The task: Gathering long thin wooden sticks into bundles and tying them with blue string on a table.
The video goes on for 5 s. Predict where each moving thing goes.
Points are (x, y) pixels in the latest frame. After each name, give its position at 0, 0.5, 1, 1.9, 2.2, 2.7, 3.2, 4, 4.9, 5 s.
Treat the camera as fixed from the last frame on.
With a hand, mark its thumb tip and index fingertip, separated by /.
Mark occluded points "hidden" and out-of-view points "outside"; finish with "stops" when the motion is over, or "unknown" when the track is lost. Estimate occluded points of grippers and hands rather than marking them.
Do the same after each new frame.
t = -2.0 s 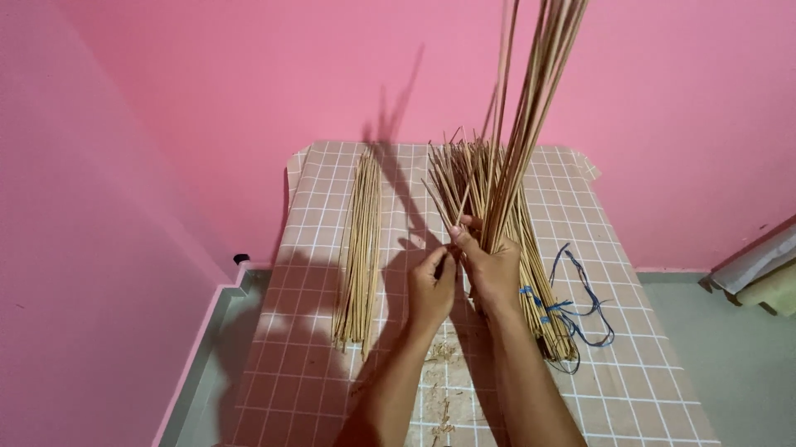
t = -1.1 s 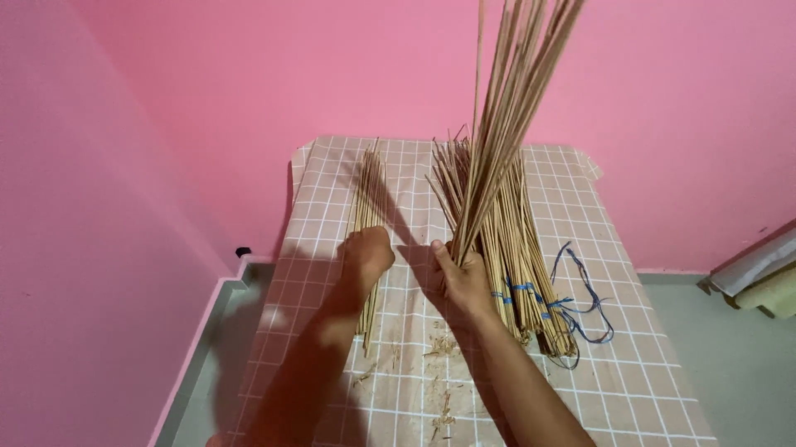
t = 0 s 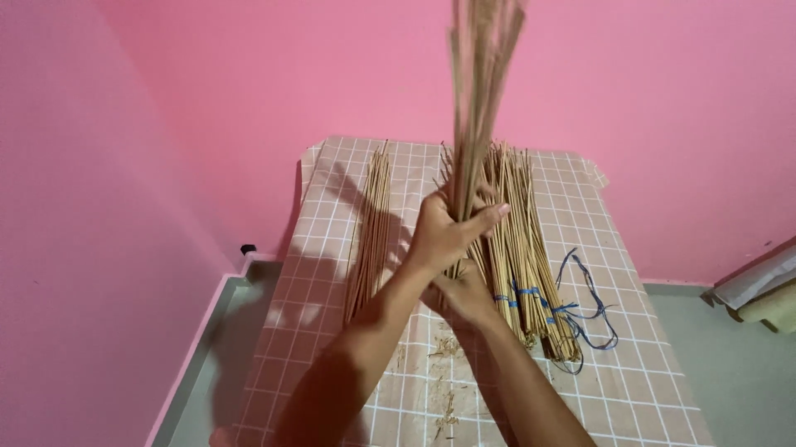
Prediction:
bundle of thin wooden sticks: (470, 149) (487, 165) (485, 158) (421, 144) (404, 146) (355, 148) (372, 155) (366, 149) (360, 245) (362, 239)
left hand: (501, 207)/(493, 195) (502, 219)/(493, 214) (499, 207)/(487, 225) (464, 216)/(448, 230) (462, 205)/(445, 240) (440, 200)/(427, 240) (445, 205)/(435, 248) (457, 211)/(448, 246) (466, 252)/(461, 241) (472, 255)/(459, 239)
right hand: (430, 274)/(427, 264) (422, 291)/(421, 264) (432, 284)/(426, 270) (430, 284)/(440, 276) (435, 287)/(433, 275) (518, 249)/(459, 241) (438, 297)/(432, 260) (446, 288)/(450, 299) (530, 270)/(518, 247) (563, 247)/(565, 251)

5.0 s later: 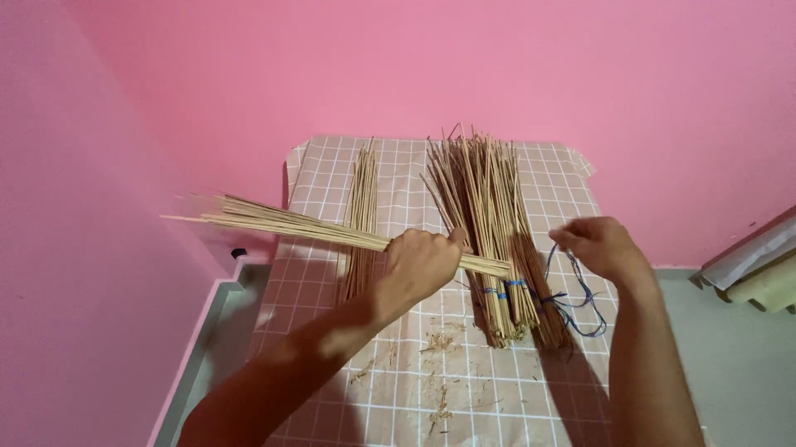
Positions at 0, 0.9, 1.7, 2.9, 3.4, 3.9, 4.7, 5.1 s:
bundle of thin wooden sticks: (348, 237) (354, 231) (361, 242) (330, 234) (332, 214) (463, 202) (431, 255) (432, 263)
blue string: (550, 261) (558, 267) (469, 262) (452, 254) (476, 243) (487, 206) (455, 284) (449, 304)
left hand: (459, 250)/(445, 234) (448, 257)/(450, 246) (431, 263)/(435, 268) (434, 255)/(430, 255) (449, 240)/(449, 240) (517, 223)/(500, 196) (451, 278)/(458, 277) (444, 285)/(459, 290)
right hand: (548, 239)/(550, 243) (544, 247)/(560, 256) (476, 255)/(480, 255) (459, 298)/(453, 301) (495, 248)/(493, 252) (509, 235)/(513, 228) (484, 281)/(478, 273) (478, 296)/(467, 281)

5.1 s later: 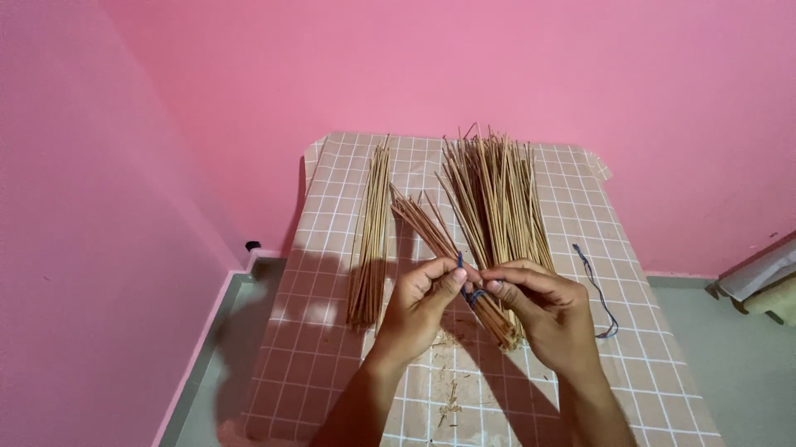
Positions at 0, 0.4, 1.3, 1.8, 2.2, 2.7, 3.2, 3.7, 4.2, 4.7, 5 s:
bundle of thin wooden sticks: (450, 255) (458, 262) (469, 251) (484, 278) (487, 293) (482, 289) (484, 290) (479, 288) (479, 281) hidden (532, 223)
blue string: (471, 291) (476, 301) (487, 294) (490, 310) (486, 315) (497, 313) (502, 312) (484, 312) (478, 323) (541, 280) (537, 284)
left hand: (462, 276)/(477, 282) (466, 286)/(481, 288) (495, 315)/(490, 299) (485, 314)/(479, 277) (479, 309)/(475, 274) (493, 316)/(491, 305) (483, 314)/(502, 294) (466, 315)/(470, 315) (467, 331)/(467, 319) (396, 257)/(362, 246) (385, 252)/(358, 237)
right hand: (495, 289)/(485, 274) (498, 296)/(491, 287) (497, 298)/(492, 287) (498, 311)/(489, 301) (507, 320)/(492, 313) (518, 320)/(515, 325) (501, 302)/(500, 315) (509, 302)/(500, 296) (488, 327)/(465, 308) (535, 284)/(540, 230) (515, 286)/(527, 247)

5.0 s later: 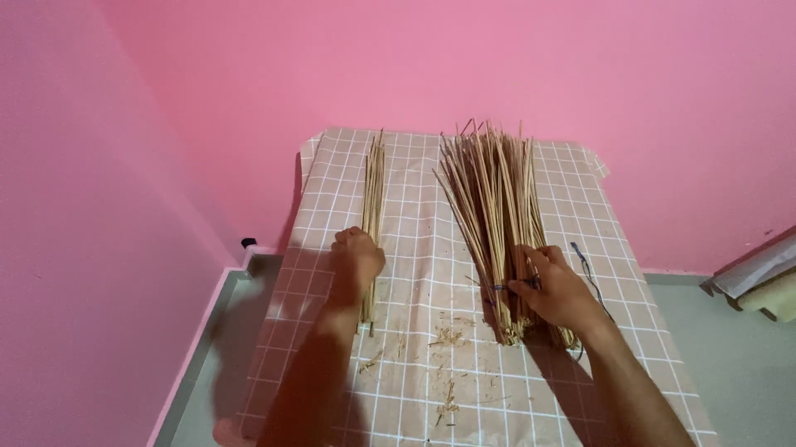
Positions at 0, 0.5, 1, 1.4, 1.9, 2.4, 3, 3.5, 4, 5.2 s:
bundle of thin wooden sticks: (372, 228) (366, 223) (358, 223) (359, 220) (359, 221) (359, 221) (402, 146) (479, 152) (452, 134) (439, 131)
blue string: (532, 282) (529, 276) (538, 278) (544, 280) hidden hidden hidden hidden hidden (552, 290)
left hand: (380, 251)/(353, 235) (371, 237)/(368, 235) (363, 239)/(344, 230) (369, 240)/(354, 232) (368, 239)/(352, 232) (369, 239)/(352, 232) (408, 192)/(402, 192) (446, 240)/(444, 220) (456, 245)/(459, 249) (445, 231)/(448, 229)
right hand: (511, 283)/(523, 244) (505, 270)/(526, 231) (536, 278)/(542, 243) (533, 280)/(539, 244) (531, 269)/(549, 241) (533, 266)/(554, 236) (480, 246)/(494, 188) (410, 209)/(413, 223) (467, 146)/(462, 139) (493, 216)/(481, 217)

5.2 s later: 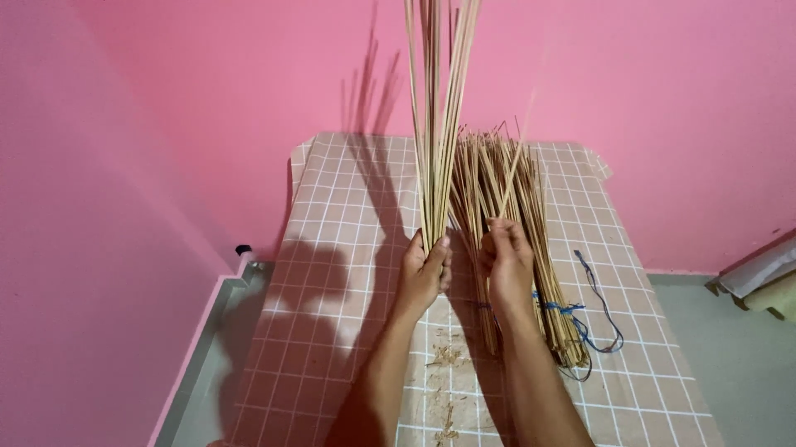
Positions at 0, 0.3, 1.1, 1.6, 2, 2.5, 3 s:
bundle of thin wooden sticks: (438, 137) (435, 145) (434, 154) (443, 151) (420, 150) (427, 152) (436, 154)
few thin wooden sticks: (515, 161) (477, 152) (476, 160) (490, 161) (514, 161) (489, 160) (516, 163)
left hand: (446, 240)/(449, 238) (454, 245)/(453, 235) (454, 243)/(452, 230) (451, 241)/(450, 226) (449, 244)/(425, 229) (462, 248)/(455, 239) (452, 245)/(452, 241)
right hand: (496, 225)/(484, 226) (463, 236)/(450, 237) (463, 232)/(454, 242) (477, 232)/(462, 237) (491, 226)/(477, 226) (468, 232)/(454, 235) (497, 229)/(486, 223)

